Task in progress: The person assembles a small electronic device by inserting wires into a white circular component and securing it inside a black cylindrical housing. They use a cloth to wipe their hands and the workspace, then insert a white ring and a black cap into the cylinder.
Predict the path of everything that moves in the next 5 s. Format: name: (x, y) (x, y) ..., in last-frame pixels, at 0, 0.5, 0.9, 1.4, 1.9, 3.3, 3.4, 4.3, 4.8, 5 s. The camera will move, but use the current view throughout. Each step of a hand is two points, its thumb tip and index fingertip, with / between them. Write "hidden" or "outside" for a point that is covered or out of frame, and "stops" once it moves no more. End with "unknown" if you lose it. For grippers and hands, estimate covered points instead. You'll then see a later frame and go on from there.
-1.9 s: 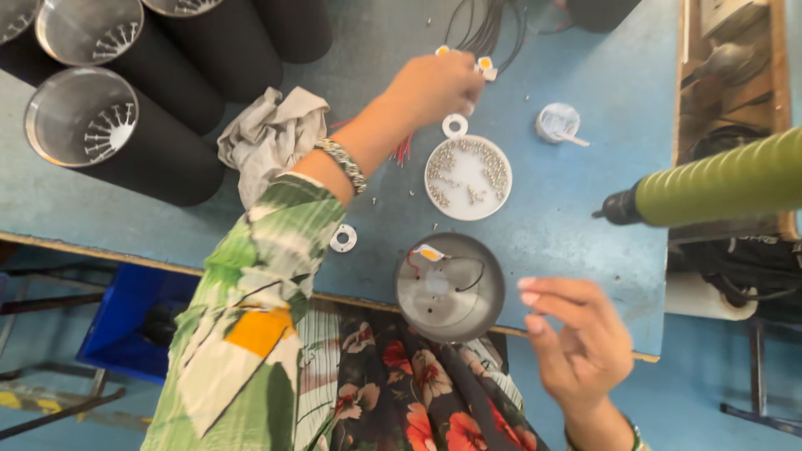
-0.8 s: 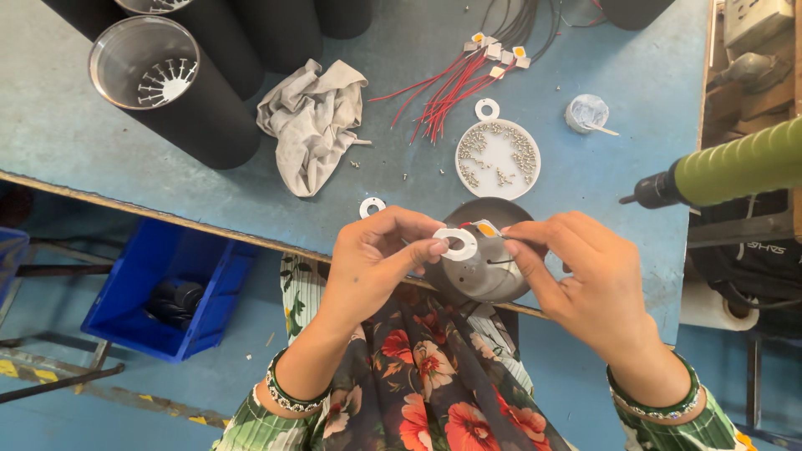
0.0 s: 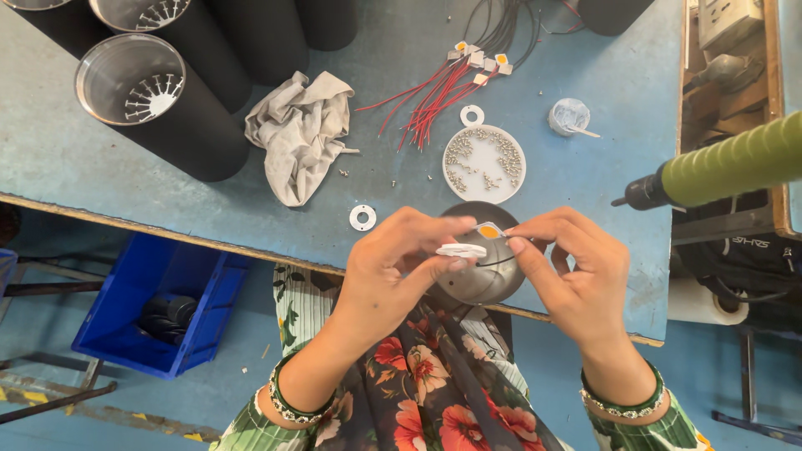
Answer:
white plastic ring: (461, 251) (486, 254) (487, 244) (491, 255) (494, 287) (484, 315) (483, 316) (477, 267) (477, 247) (478, 239)
LED chip with red and black wires: (489, 231) (493, 232) (493, 242) (492, 255) (495, 288) (484, 316) (483, 317) (477, 268) (477, 248) (477, 237)
left hand: (455, 265)/(465, 222) (467, 261)/(472, 244) (467, 249)/(467, 236) (470, 256)/(469, 236) (471, 284)/(469, 278) (459, 307)/(457, 302) (455, 305)/(458, 304) (451, 271)/(444, 263) (458, 253)/(450, 249) (462, 245)/(451, 234)
right hand: (517, 239)/(515, 234) (520, 244)/(517, 237) (517, 251)/(515, 243) (512, 262)/(523, 252) (508, 280)/(518, 279) (513, 320)/(503, 320) (514, 320)/(502, 319) (498, 286)/(505, 269) (500, 261)/(501, 258) (502, 249)/(503, 253)

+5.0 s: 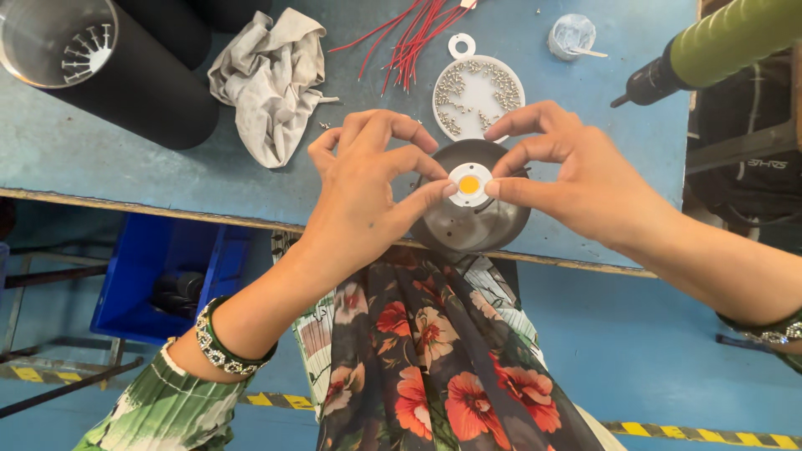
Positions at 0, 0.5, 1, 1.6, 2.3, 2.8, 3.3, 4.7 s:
left hand: (451, 194)/(439, 183) (460, 202)/(465, 174) (451, 205)/(453, 185) (446, 224)/(451, 213) (443, 234)/(448, 222) (435, 217)/(438, 212) (450, 228)/(446, 219) (496, 260)/(549, 128)
right hand: (497, 195)/(499, 199) (494, 189)/(498, 197) (486, 199)/(490, 193) (542, 219)/(544, 166) (533, 242)/(537, 200) (519, 227)/(526, 189) (512, 231)/(520, 197) (504, 236)/(510, 224)

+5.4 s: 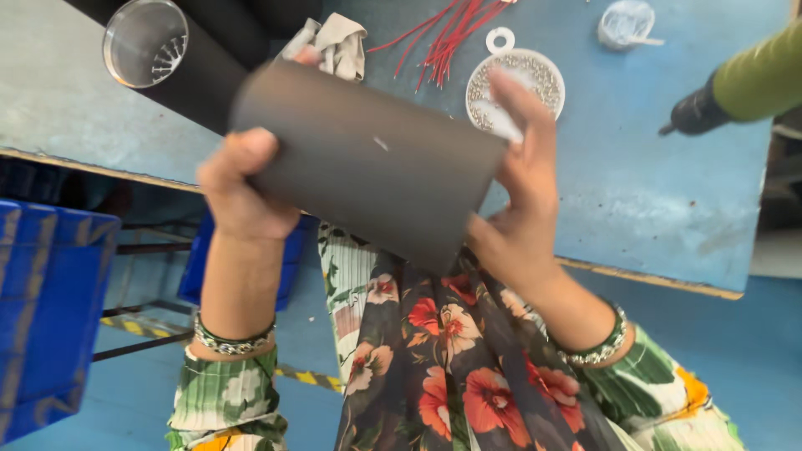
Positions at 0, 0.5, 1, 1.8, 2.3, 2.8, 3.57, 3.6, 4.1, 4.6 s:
black cylindrical housing: (370, 160) (314, 139) (317, 147) (325, 172) (337, 163) (406, 142) (511, 217) stops
left hand: (255, 142)/(302, 71) (153, 94)/(225, 49) (155, 96)/(240, 57) (183, 109)/(277, 74) (200, 93)/(301, 72) (336, 139)/(326, 27) (501, 234)/(492, 192) (496, 232)/(485, 201) (528, 228)/(547, 206) (532, 260)/(535, 244)
right hand: (428, 190)/(446, 139) (403, 170)/(422, 116) (398, 158)/(411, 100) (388, 206)/(401, 173) (378, 192)/(404, 131) (480, 184)/(484, 147) (474, 263)/(545, 181) (473, 258)/(545, 179) (474, 268)/(538, 194) (482, 259)/(510, 214)

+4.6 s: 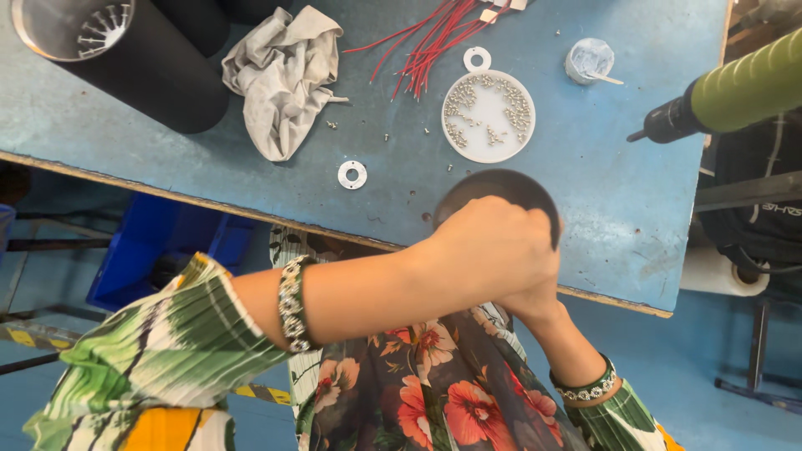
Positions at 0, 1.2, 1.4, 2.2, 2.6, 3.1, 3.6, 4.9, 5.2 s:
left hand: (518, 267)/(521, 251) (487, 244)/(501, 229) (490, 241)/(501, 226) (490, 256)/(499, 237) (500, 254)/(512, 233) (479, 244)/(488, 227) (505, 248)/(510, 235) (455, 233)/(459, 228) (468, 222)/(467, 215)
right hand: (460, 262)/(492, 219) (451, 267)/(523, 197) (451, 271)/(520, 200) (459, 272)/(515, 207) (449, 275)/(528, 196) (449, 269)/(515, 191) (454, 276)/(509, 209) (443, 263)/(531, 184) (443, 263)/(526, 184)

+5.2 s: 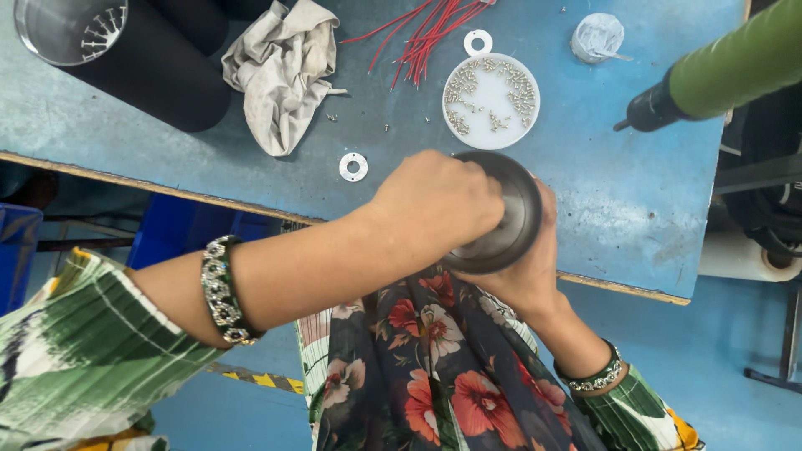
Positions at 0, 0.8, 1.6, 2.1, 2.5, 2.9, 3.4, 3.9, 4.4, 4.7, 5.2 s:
black cylindrical housing: (484, 213) (475, 205) (483, 204) (488, 183) (468, 103) (503, 67) (515, 113) (489, 107) (521, 102) (501, 106) (496, 107)
white plastic ring: hidden hidden hidden (493, 201) (437, 167) (405, 148) (379, 84) stops
LED chip with red and black wires: hidden hidden hidden (505, 175) hidden hidden hidden (455, 165) (428, 162) stops
left hand: (464, 216)/(463, 210) (469, 209)/(471, 206) (472, 216)/(473, 210) (407, 172)/(410, 142) (376, 127)/(432, 115) (375, 104)/(416, 94) (350, 135)/(366, 118) (459, 204)/(424, 155) (412, 178)/(433, 180) (402, 191)/(414, 193) (411, 205)/(425, 200)
right hand: (441, 258)/(522, 175) (437, 253)/(520, 173) (440, 256)/(523, 177) (465, 202)/(536, 146) (456, 152)/(392, 127) (489, 112)/(426, 39) (571, 144)/(525, 92) (563, 81)/(494, 71) (575, 116)/(529, 68) (562, 87)/(515, 59) (563, 75)/(512, 53)

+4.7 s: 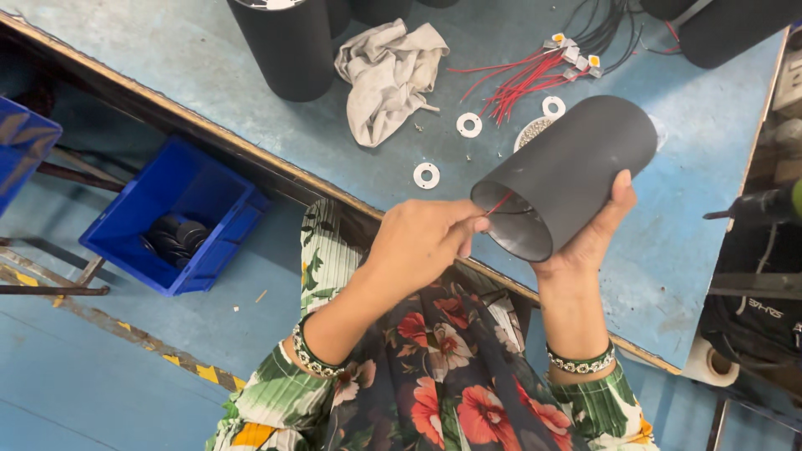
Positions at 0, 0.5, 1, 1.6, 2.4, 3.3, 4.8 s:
black cylindrical housing: (566, 175) (559, 175) (573, 175) (578, 164) (512, 315) (527, 334) (472, 252)
LED chip with red and black wires: (499, 204) (503, 205) (537, 219) (521, 235) (474, 288) (464, 298) (481, 256)
left hand: (478, 218)/(482, 224) (482, 233)/(490, 232) (487, 222)/(490, 181) (488, 259)/(479, 258) (443, 263)/(453, 250) (419, 273)/(427, 273) (442, 262)/(453, 247)
right hand: (630, 175)/(583, 143) (630, 167)/(581, 138) (647, 169)/(588, 134) (637, 168)/(600, 137) (489, 304)/(552, 243) (489, 325)/(568, 262) (431, 266)/(533, 238)

